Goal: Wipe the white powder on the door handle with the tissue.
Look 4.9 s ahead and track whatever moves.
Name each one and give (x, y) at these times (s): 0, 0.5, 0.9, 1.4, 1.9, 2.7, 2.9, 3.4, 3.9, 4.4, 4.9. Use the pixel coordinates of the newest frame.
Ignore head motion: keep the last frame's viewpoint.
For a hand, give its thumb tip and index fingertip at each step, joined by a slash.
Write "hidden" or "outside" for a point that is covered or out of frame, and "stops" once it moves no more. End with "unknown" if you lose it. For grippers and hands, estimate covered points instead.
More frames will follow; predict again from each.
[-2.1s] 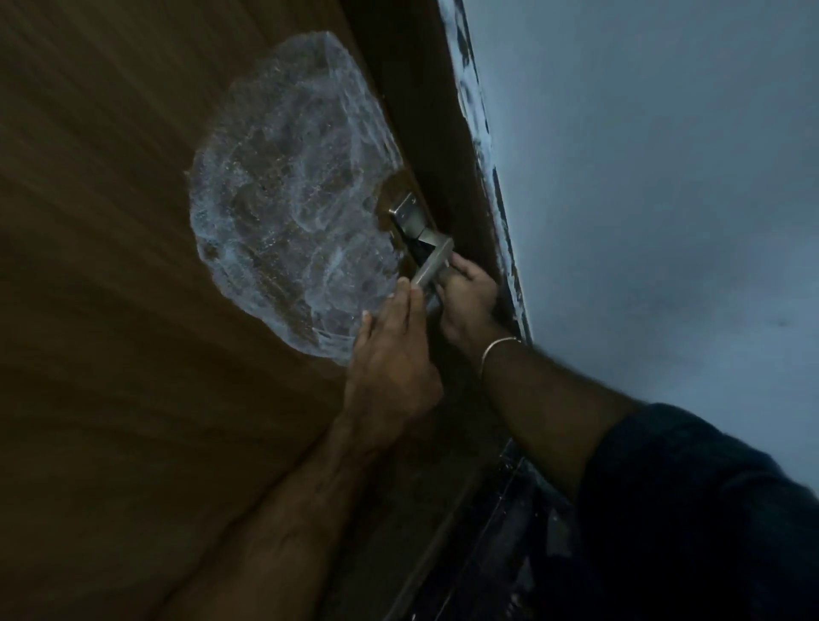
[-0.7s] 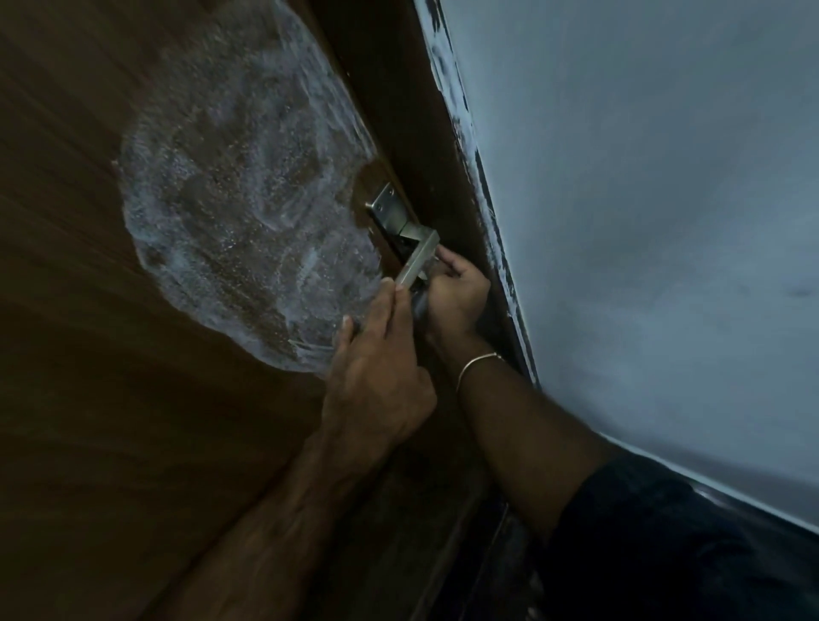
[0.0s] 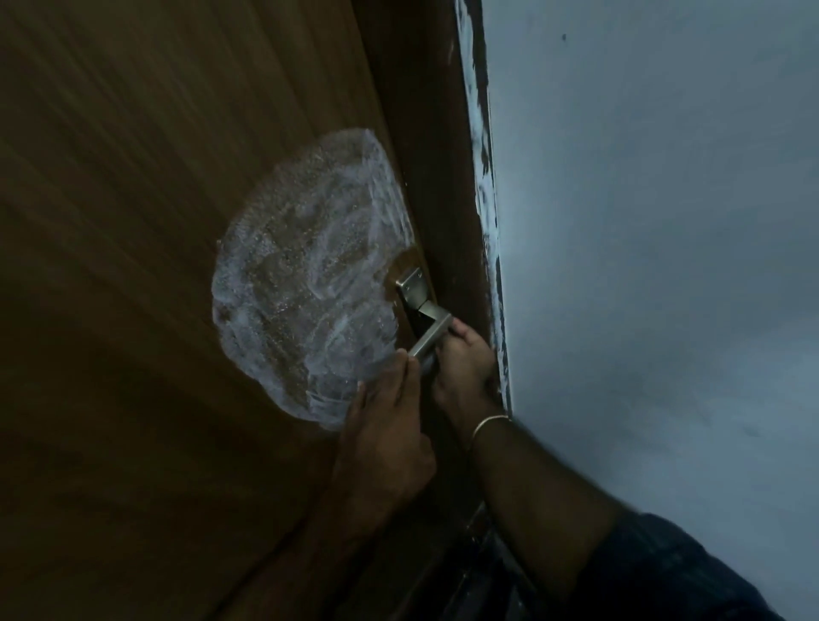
white tissue: hidden hidden hidden (402, 270) (400, 308) (412, 308) (423, 306) (426, 304) (428, 301) (431, 299) (418, 337)
left hand: (425, 422)/(413, 337) (429, 423)/(413, 340) (430, 426)/(414, 341) (429, 421)/(412, 340) (427, 419)/(412, 341) (422, 406)/(413, 344) (422, 404)/(416, 343) (417, 397)/(415, 341) (422, 397)/(419, 344) stops
right hand: (430, 337)/(438, 318) (438, 336)/(432, 313) (442, 320)/(431, 307) (415, 279)/(405, 266) (418, 336)/(416, 333) (429, 313)/(418, 312) (433, 318)/(427, 313) (423, 324)/(420, 322) (428, 348)/(406, 345) (447, 318)/(431, 294) (432, 337)/(411, 335)

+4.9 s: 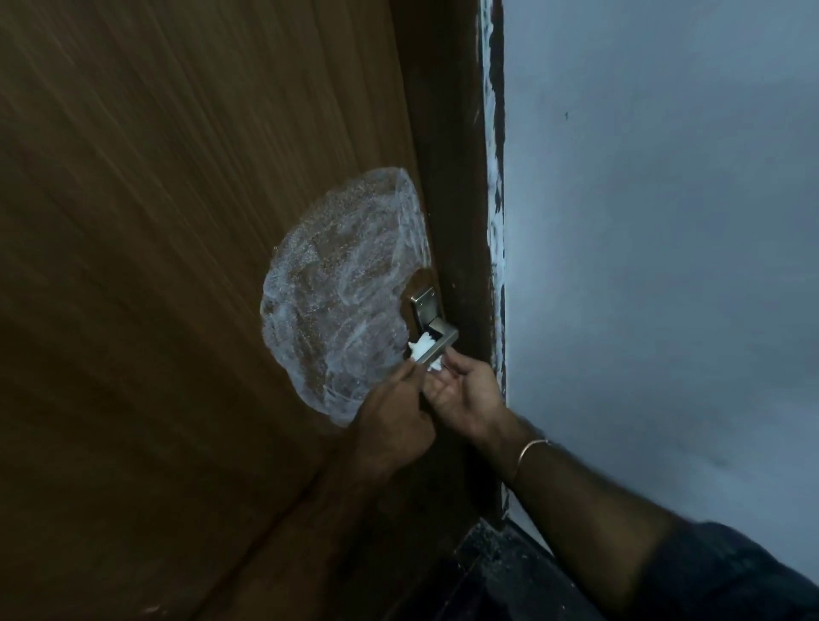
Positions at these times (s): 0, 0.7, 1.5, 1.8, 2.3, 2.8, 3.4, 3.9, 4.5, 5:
white tissue: (425, 350) (440, 337) (434, 343) (435, 349) (400, 378) (402, 376) (416, 371) (412, 351) (413, 353) (423, 344)
left hand: (423, 406)/(429, 352) (425, 398)/(425, 365) (420, 399)/(422, 361) (416, 388)/(413, 357) (388, 373)/(405, 371) (390, 359)/(396, 362) (422, 361)/(406, 353) (422, 359)/(414, 343) (396, 336)/(399, 340) (418, 360)/(410, 324)
right hand: (438, 350)/(419, 348) (444, 352)/(433, 346) (434, 344)/(432, 337) (439, 355)/(431, 347) (416, 381)/(410, 357) (412, 370)/(409, 359) (434, 351)/(431, 340) (438, 351)/(435, 338) (435, 378)/(436, 400) (439, 344)/(434, 323)

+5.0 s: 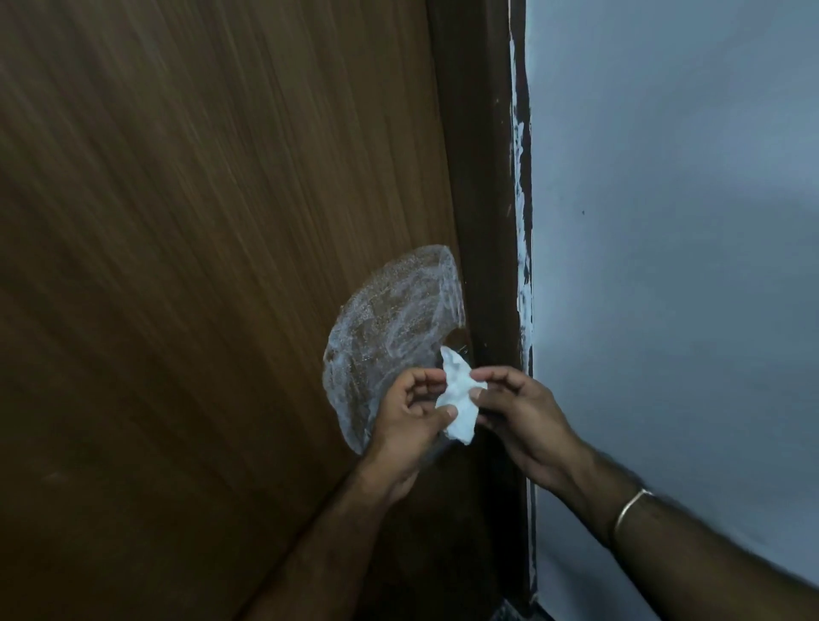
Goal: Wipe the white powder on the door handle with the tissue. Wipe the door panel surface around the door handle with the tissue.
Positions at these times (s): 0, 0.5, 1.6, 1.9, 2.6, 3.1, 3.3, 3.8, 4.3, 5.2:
white tissue: (459, 396) (457, 398) (464, 354) (465, 290) (432, 245) (444, 240) (420, 259) (414, 257) (371, 277) (367, 316)
left hand: (454, 410)/(448, 377) (456, 394)/(436, 353) (444, 348)/(446, 343) (414, 321)/(414, 282) (350, 266)/(349, 212) (352, 260)/(352, 208) (347, 262)/(348, 210) (330, 283)/(334, 223) (313, 294)/(315, 233) (306, 325)/(302, 268)
right hand: (473, 396)/(469, 377) (468, 401)/(462, 360) (464, 352)/(454, 344) (467, 286)/(468, 287) (428, 267)/(427, 248) (423, 279)/(442, 239) (399, 309)/(416, 260) (388, 312)/(410, 258) (347, 346)/(366, 283) (351, 381)/(362, 320)

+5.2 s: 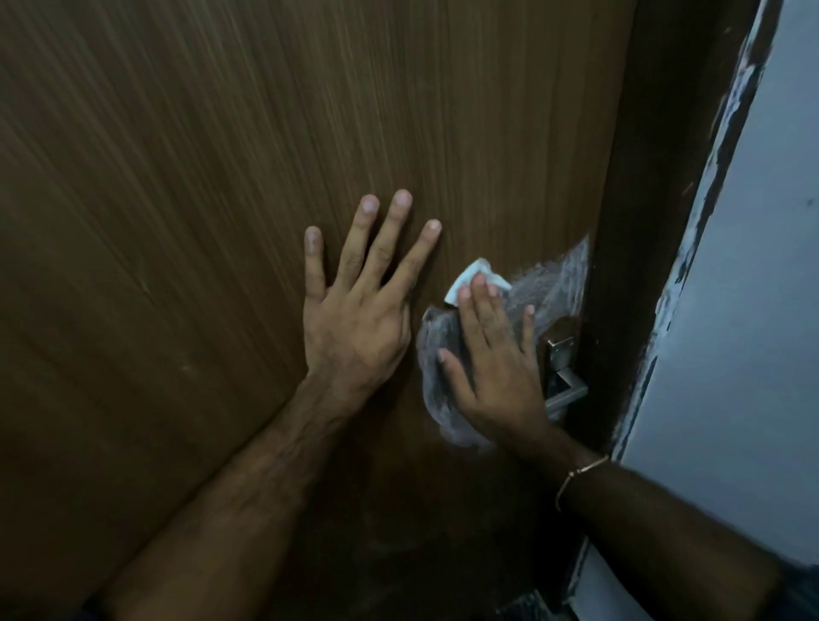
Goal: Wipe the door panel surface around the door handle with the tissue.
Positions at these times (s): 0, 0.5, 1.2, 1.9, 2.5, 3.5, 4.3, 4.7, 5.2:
white tissue: (476, 283) (505, 251) (556, 243) (590, 237) (580, 297) (546, 285) (502, 276) (466, 279) (443, 326)
left hand: (415, 280)/(424, 219) (412, 282)/(427, 217) (423, 275)/(443, 211) (419, 282)/(442, 213) (421, 279)/(441, 213) (419, 276)/(438, 213) (397, 304)/(407, 246) (390, 313)/(391, 260) (391, 321)/(386, 268)
right hand: (445, 348)/(469, 286) (457, 319)/(495, 257) (501, 299)/(550, 245) (530, 275)/(588, 232) (527, 324)/(580, 286) (499, 332)/(543, 281) (456, 340)/(496, 277) (425, 352)/(459, 284) (420, 393)/(439, 327)

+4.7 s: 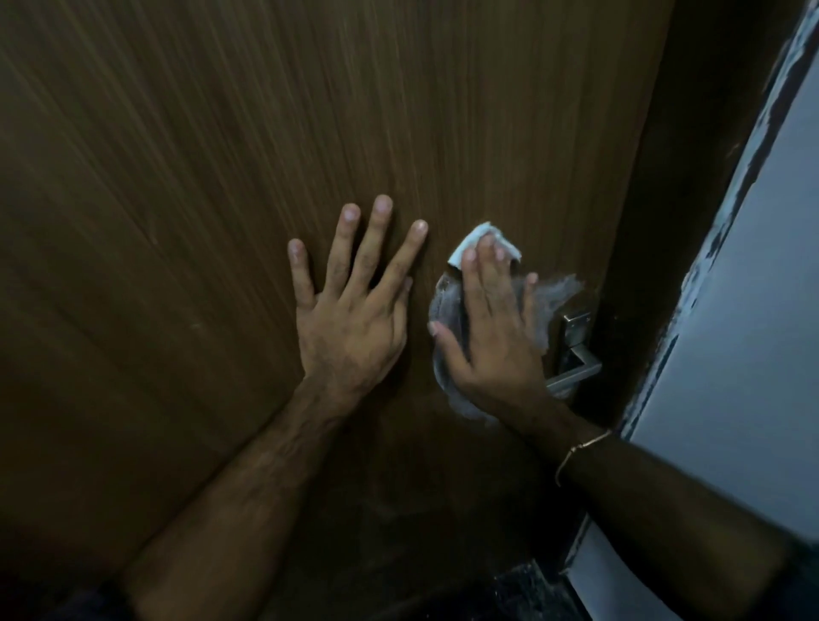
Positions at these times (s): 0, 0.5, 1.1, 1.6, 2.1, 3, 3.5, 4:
white tissue: (484, 246) (457, 295) (463, 287) (497, 289) (496, 283) (538, 279) (582, 287) (554, 283)
left hand: (403, 278)/(407, 222) (404, 287)/(401, 230) (404, 292)/(395, 234) (408, 270)/(393, 204) (432, 238)/(421, 145) (444, 229)/(444, 137) (444, 229)/(446, 137) (440, 233)/(442, 144)
right hand: (438, 321)/(475, 251) (431, 363)/(453, 297) (425, 356)/(457, 291) (451, 346)/(491, 291) (445, 339)/(493, 285) (487, 334)/(536, 281) (528, 330)/(577, 284) (497, 333)/(549, 283)

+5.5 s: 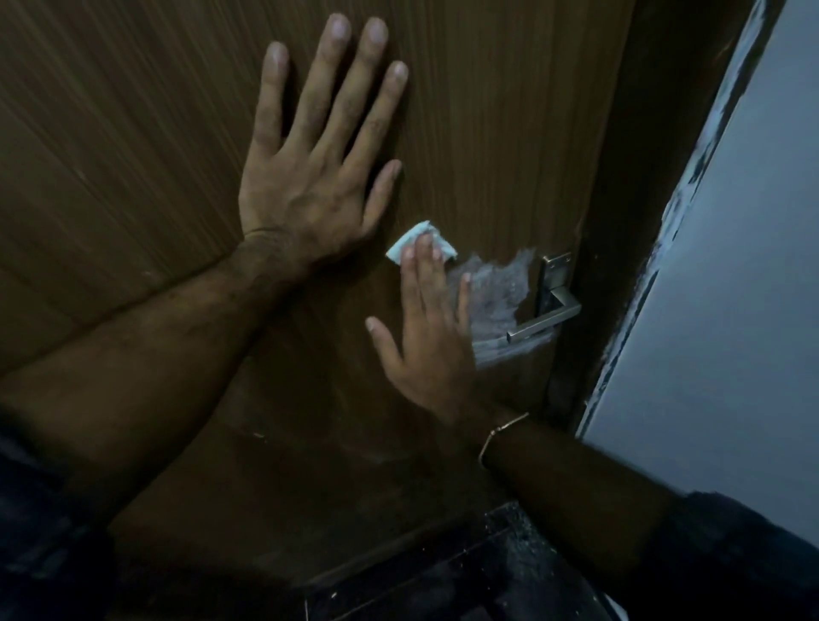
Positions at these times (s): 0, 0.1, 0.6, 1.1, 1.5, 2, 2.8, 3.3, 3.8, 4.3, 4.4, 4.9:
white tissue: (421, 245) (421, 263) (531, 233) (472, 257) (401, 303) (449, 267) (474, 262) (395, 295) (446, 362) (468, 401) (472, 403) (483, 413)
left hand: (403, 158)/(397, 52) (403, 157)/(397, 52) (404, 158)/(400, 52) (404, 158)/(397, 51) (403, 159)/(396, 52) (406, 158)/(398, 53) (404, 159)/(397, 54) (391, 221)/(388, 143) (418, 358)/(424, 318) (427, 380)/(443, 381) (427, 378)/(443, 377) (491, 409)/(482, 374)
right hand: (373, 316)/(414, 248) (383, 330)/(418, 263) (472, 281)/(528, 234) (420, 315)/(466, 259) (378, 367)/(400, 302) (410, 329)/(446, 271) (415, 310)/(470, 260) (405, 308)/(400, 290) (453, 368)/(446, 357) (492, 398)/(494, 390) (498, 407)/(501, 397) (498, 421)/(487, 382)

